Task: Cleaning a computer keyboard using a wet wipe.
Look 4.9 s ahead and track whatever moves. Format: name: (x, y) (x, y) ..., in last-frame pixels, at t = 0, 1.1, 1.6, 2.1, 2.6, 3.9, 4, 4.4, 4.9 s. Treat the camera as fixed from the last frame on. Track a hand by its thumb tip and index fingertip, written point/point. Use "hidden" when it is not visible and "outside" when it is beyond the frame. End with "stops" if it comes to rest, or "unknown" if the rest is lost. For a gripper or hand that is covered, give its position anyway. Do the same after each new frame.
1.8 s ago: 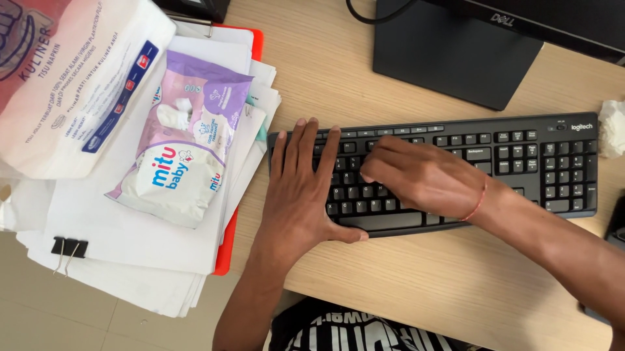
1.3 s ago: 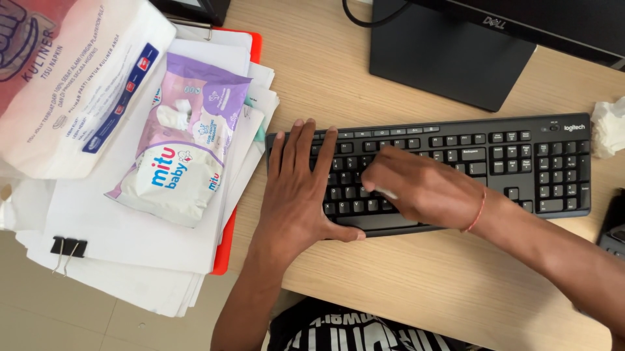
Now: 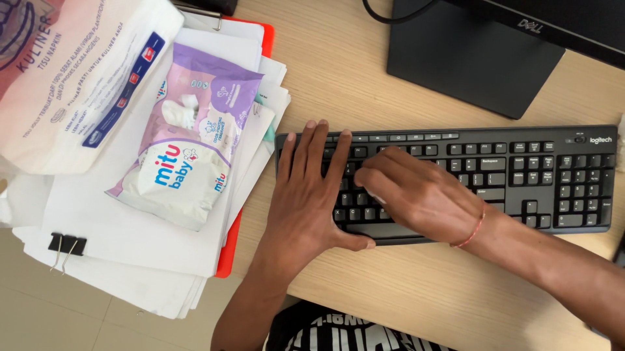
white wet wipe: (375, 196) (370, 189) (356, 188) (381, 200) (402, 174) (443, 225) (435, 234) (440, 236) (458, 248)
left hand: (369, 250)/(344, 133) (370, 251)/(344, 133) (370, 253)/(345, 135) (369, 251)/(345, 136) (370, 256)/(345, 138) (434, 239)/(430, 192) (425, 227)/(421, 198) (417, 248)/(408, 227) (435, 271)/(422, 258)
right hand: (386, 193)/(365, 176) (388, 188)/(360, 173) (381, 190)/(360, 179) (387, 200)/(367, 190) (384, 177)/(387, 170) (441, 209)/(434, 201) (439, 219)/(431, 198) (460, 227)/(456, 205) (459, 237)/(456, 221)

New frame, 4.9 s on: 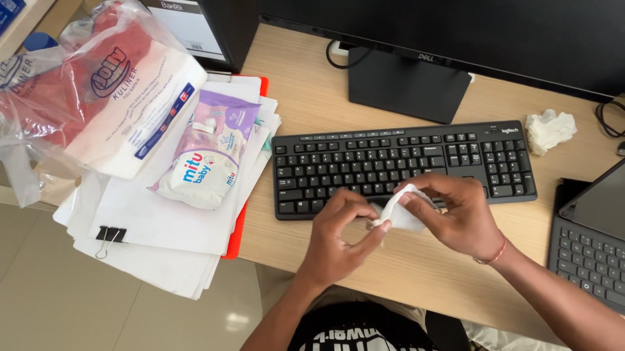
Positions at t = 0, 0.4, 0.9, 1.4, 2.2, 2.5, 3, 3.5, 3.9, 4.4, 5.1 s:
white wet wipe: (402, 210) (394, 231) (401, 226) (395, 162) (371, 177) (373, 173) (370, 168) (371, 171) (373, 168) (372, 167) (372, 173)
left hand: (387, 227)/(377, 219) (384, 225)/(384, 216) (384, 223)/(384, 218) (349, 130)/(338, 116) (360, 133)/(335, 134) (360, 135)/(336, 133) (347, 136)/(342, 140) (350, 139)/(343, 141) (346, 137)/(343, 138) (345, 135)/(342, 140) (345, 135)/(336, 148)
right hand: (404, 203)/(400, 191) (400, 251)/(394, 232) (388, 243)/(391, 215) (388, 169)/(383, 153) (368, 183)/(360, 174) (368, 178)/(354, 161) (365, 172)/(350, 155) (365, 172)/(353, 159) (366, 168)/(356, 158) (364, 171)/(353, 155) (371, 173)/(361, 164)

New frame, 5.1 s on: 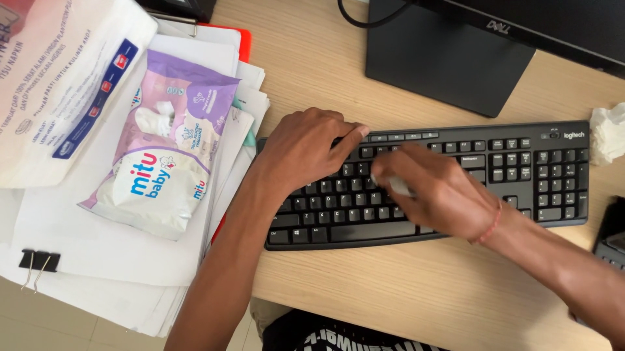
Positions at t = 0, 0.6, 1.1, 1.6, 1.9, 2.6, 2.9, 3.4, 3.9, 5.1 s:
white wet wipe: (395, 184) (397, 186) (395, 183) (430, 162) (411, 180) (405, 176) (403, 177) (405, 169) (399, 181) (382, 174)
left hand: (364, 131)/(348, 141) (365, 129)/(347, 144) (370, 131)/(357, 139) (378, 132)/(358, 142) (377, 133)/(358, 141) (378, 129)/(352, 146) (378, 131)/(354, 143) (378, 133)/(353, 145) (379, 134)/(357, 141) (378, 129)/(354, 146)
right hand: (393, 182)/(382, 173) (387, 189)/(380, 175) (387, 185)/(382, 173) (412, 169)/(416, 155) (401, 180)/(398, 166) (392, 178)/(387, 164) (393, 179)/(387, 165) (398, 176)/(387, 157) (398, 174)/(387, 163) (386, 180)/(366, 155)

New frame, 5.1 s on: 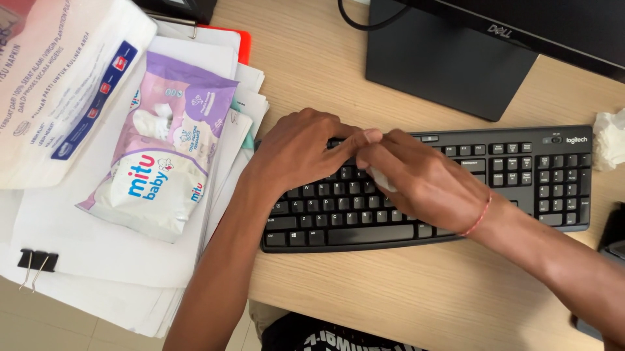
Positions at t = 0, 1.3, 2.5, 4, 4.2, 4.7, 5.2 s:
white wet wipe: (381, 179) (381, 184) (379, 182) (370, 180) (362, 175) (372, 175) (365, 174)
left hand: (376, 135)/(353, 151) (367, 118)/(312, 167) (366, 120)/(318, 166) (362, 116)/(322, 171) (361, 119)/(325, 172) (362, 117)/(324, 172) (357, 115)/(329, 170)
right hand: (385, 185)/(364, 160) (379, 178)/(364, 168) (378, 181)/(360, 166) (360, 185)/(353, 171) (356, 173)/(348, 162) (363, 178)/(355, 166) (358, 178)/(352, 163)

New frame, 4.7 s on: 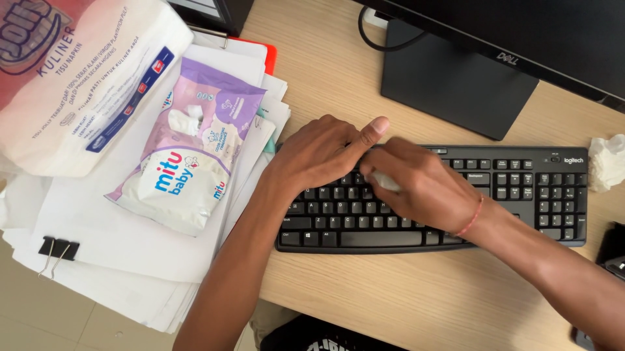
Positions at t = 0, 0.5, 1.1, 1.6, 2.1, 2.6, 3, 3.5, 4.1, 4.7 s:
white wet wipe: (385, 181) (378, 179) (388, 188) (403, 172) (367, 194) (362, 182) (362, 184) (364, 182) (417, 167) (469, 171)
left hand: (381, 125)/(338, 177) (376, 123)/(342, 176) (378, 128)/(326, 166) (366, 121)/(321, 152) (363, 119)/(318, 156) (359, 116)/(317, 158) (360, 115)/(318, 157) (362, 117)/(323, 156) (362, 120)/(315, 157) (383, 177)/(362, 125)
right hand: (376, 184)/(369, 172) (372, 183)/(367, 169) (378, 194)/(371, 186) (383, 176)/(382, 167) (357, 195)/(349, 182) (356, 189)/(349, 173) (356, 185)/(346, 173) (367, 183)/(352, 174) (401, 172)/(402, 162) (449, 171)/(450, 154)

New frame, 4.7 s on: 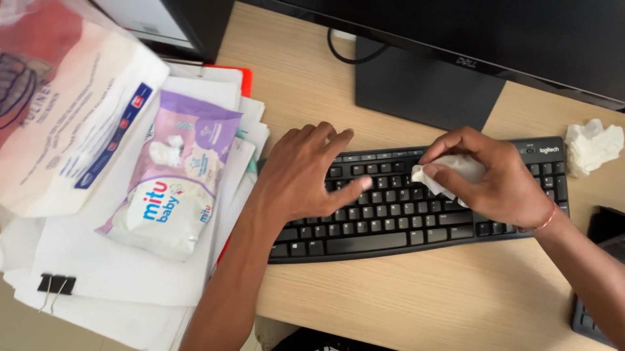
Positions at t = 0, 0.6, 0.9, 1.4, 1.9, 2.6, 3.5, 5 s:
white wet wipe: (449, 174) (469, 165) (471, 163) (472, 170) (435, 179) (400, 199) (408, 204) (401, 198)
left hand: (367, 185)/(345, 136) (377, 267)/(389, 144) (372, 267)/(391, 145) (374, 258)/(380, 140) (365, 166)/(344, 141) (357, 156)/(336, 145) (355, 153)/(336, 146) (353, 152)/(339, 145)
right hand: (430, 175)/(429, 158) (442, 171)/(444, 150) (444, 171)/(445, 153) (448, 175)/(444, 160) (422, 185)/(415, 168) (397, 196)/(380, 179) (405, 209)/(389, 187) (401, 198)/(376, 175)

